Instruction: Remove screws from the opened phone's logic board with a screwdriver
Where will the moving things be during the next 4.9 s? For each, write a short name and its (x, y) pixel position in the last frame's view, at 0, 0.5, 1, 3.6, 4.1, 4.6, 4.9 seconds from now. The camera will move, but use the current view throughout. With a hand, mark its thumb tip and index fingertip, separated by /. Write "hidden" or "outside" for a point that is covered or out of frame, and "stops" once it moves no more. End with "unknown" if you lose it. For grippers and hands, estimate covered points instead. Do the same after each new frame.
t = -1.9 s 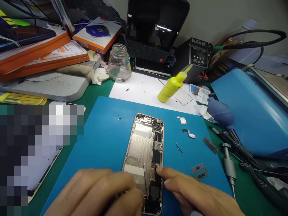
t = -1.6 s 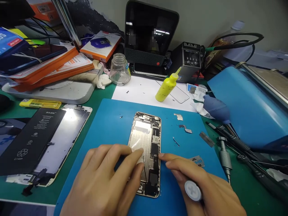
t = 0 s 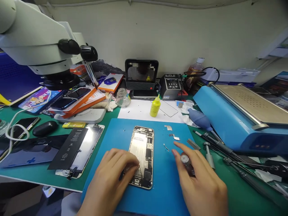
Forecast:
opened phone chassis with logic board: (141, 156) (141, 156) (141, 156) hidden hidden hidden (131, 167)
gray precision screwdriver: (188, 166) (177, 159) (180, 160) (178, 170) (173, 172) (175, 168) (195, 167)
left hand: (133, 162)/(136, 167) (131, 163)/(138, 162) (132, 168)/(145, 162) unknown
right hand: (177, 153)/(173, 145) (174, 150)/(174, 154) (175, 150)/(175, 152) (175, 161)/(171, 157) (164, 163)/(165, 164) (175, 159)/(166, 158) (185, 153)/(178, 149)

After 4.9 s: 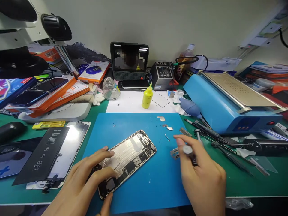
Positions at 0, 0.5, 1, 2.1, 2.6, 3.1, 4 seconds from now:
opened phone chassis with logic board: (126, 162) (124, 166) (130, 162) (133, 160) stops
gray precision screwdriver: (191, 155) (182, 144) (182, 136) hidden hidden (157, 175) (158, 168)
small silver connector cover plate: (170, 128) (170, 128) (172, 131) (127, 173) (138, 167) (138, 165) (140, 164)
left hand: (103, 182)/(112, 170) (111, 186)/(112, 167) (137, 196)/(127, 165) (120, 175)/(126, 170) (129, 166)/(134, 165) (126, 163)/(131, 164) (127, 161)/(131, 163)
right hand: (180, 142)/(173, 138) (181, 136)/(174, 129) (177, 133)/(173, 131) unknown

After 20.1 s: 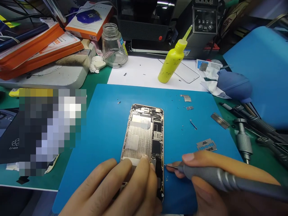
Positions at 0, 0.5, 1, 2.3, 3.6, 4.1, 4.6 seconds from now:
gray precision screwdriver: hidden hidden (217, 184) (207, 170) hidden (203, 169) (200, 174)

